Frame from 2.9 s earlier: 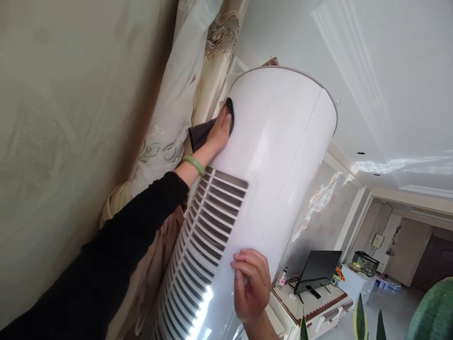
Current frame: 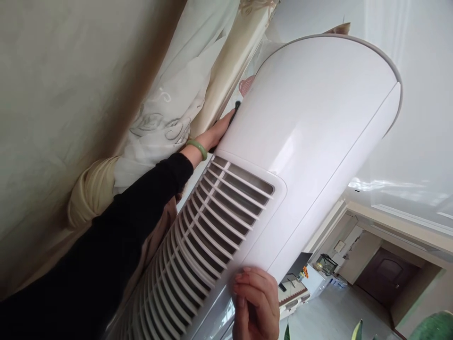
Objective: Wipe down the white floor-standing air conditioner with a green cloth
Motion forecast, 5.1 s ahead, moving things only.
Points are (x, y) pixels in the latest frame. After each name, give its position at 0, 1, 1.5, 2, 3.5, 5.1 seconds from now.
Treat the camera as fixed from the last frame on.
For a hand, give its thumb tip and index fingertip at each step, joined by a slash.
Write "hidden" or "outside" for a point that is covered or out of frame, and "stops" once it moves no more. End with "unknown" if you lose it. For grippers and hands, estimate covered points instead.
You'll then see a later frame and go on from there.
grey and green cleaning cloth: hidden (259, 69) (242, 98) (223, 134) hidden hidden
right hand: (244, 288)/(233, 289) (243, 287)/(235, 293) (246, 285)/(237, 293) (243, 290)/(233, 290) (286, 193)/(281, 193) (309, 208)/(296, 203)

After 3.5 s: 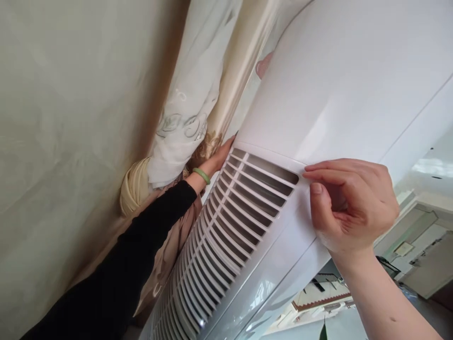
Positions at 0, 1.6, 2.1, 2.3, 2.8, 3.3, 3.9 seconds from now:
grey and green cleaning cloth: hidden hidden (239, 129) (233, 146) (235, 146) (262, 171) (230, 150)
right hand: (313, 180)/(306, 181) (341, 197)/(325, 192) unknown

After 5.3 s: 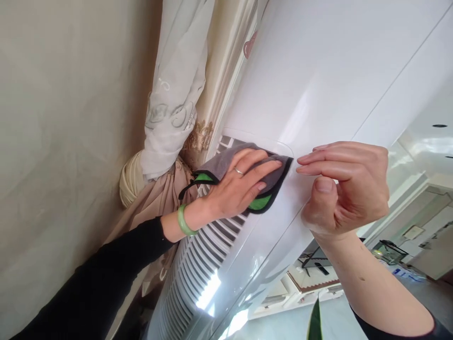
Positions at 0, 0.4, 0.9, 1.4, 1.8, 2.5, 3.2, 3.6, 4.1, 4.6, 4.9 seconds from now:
grey and green cleaning cloth: (248, 173) (231, 164) (215, 151) (221, 159) (224, 161) (215, 160) (216, 165) (220, 173) (239, 181) (238, 189) (240, 193)
left hand: (262, 184)/(280, 163) (231, 167)/(238, 147) (212, 148)/(219, 136) (217, 154)/(224, 140) (220, 156)/(226, 141) (213, 162)/(219, 151) (215, 160)/(222, 152) (235, 187)/(238, 162) (250, 190)/(264, 175) (267, 206)/(280, 183) (252, 210)/(268, 195)
right hand: (322, 178)/(301, 172) (319, 175)/(302, 172) (312, 171)/(298, 172) (309, 171)/(295, 172) (311, 170)/(296, 172) (307, 172)/(293, 174) (301, 171)/(289, 178) (297, 177)/(295, 182) (289, 171)/(284, 177) (297, 175)/(285, 179) (297, 175)/(285, 179)

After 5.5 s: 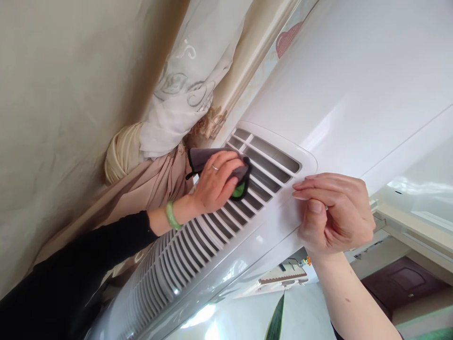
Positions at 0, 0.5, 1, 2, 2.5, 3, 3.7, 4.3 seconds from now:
grey and green cleaning cloth: (230, 172) (247, 187) (226, 171) (217, 156) (221, 158) (222, 158) (224, 157) (243, 147)
left hand: (234, 178)/(243, 164) (249, 199)/(265, 186) (229, 175)/(236, 162) (219, 155)/(224, 149) (212, 145)/(224, 144) unknown
right hand: (314, 197)/(296, 198) (308, 196)/(294, 199) (308, 195)/(295, 198) (306, 196)/(294, 198) (307, 194)/(295, 197) (309, 195)/(296, 199) (308, 195)/(294, 199) (304, 194)/(291, 197)

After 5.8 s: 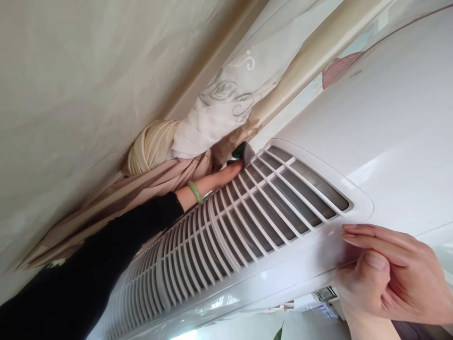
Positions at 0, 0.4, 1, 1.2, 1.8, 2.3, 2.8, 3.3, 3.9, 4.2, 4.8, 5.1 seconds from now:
grey and green cleaning cloth: hidden (260, 151) (249, 153) (247, 162) (244, 165) (250, 182) (248, 180) (257, 191) (289, 230) (266, 197) (231, 168) (238, 177)
right hand: (367, 243)/(339, 243) (365, 243)/(340, 244) (364, 242)/(341, 244) (364, 242)/(340, 244) (358, 237)/(341, 239) (357, 237)/(343, 239) (363, 238)/(346, 239) (370, 242)/(353, 242) (359, 240)/(350, 242) (360, 241)/(350, 243) (361, 242)/(351, 245) (364, 243)/(353, 242)

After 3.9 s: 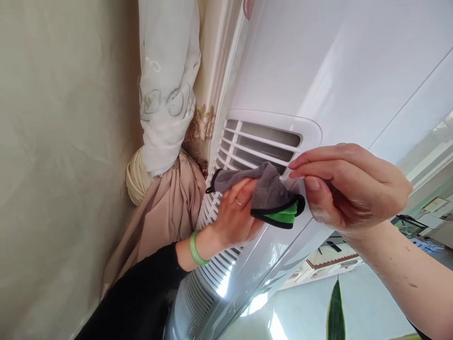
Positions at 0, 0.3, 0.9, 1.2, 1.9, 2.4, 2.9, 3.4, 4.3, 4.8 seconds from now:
grey and green cleaning cloth: (263, 192) (232, 173) (206, 161) (212, 167) (229, 188) (246, 195) (251, 201) (208, 168) (228, 190) (238, 199)
left hand: (268, 214)/(272, 191) (234, 191)/(241, 171) (207, 170)/(212, 161) (211, 173)/(217, 169) (228, 200)/(232, 180) (252, 212)/(249, 184) (246, 219)/(250, 198) (210, 178)/(216, 173) (234, 209)/(234, 192) (252, 223)/(250, 201)
right hand: (304, 173)/(294, 180) (305, 174)/(295, 180) (306, 174)/(298, 181) (308, 174)/(297, 178) (307, 179)/(293, 179) (306, 178)/(292, 181) (301, 184)/(291, 182) (288, 178)/(287, 181) (271, 187)/(258, 186) (267, 190)/(257, 188)

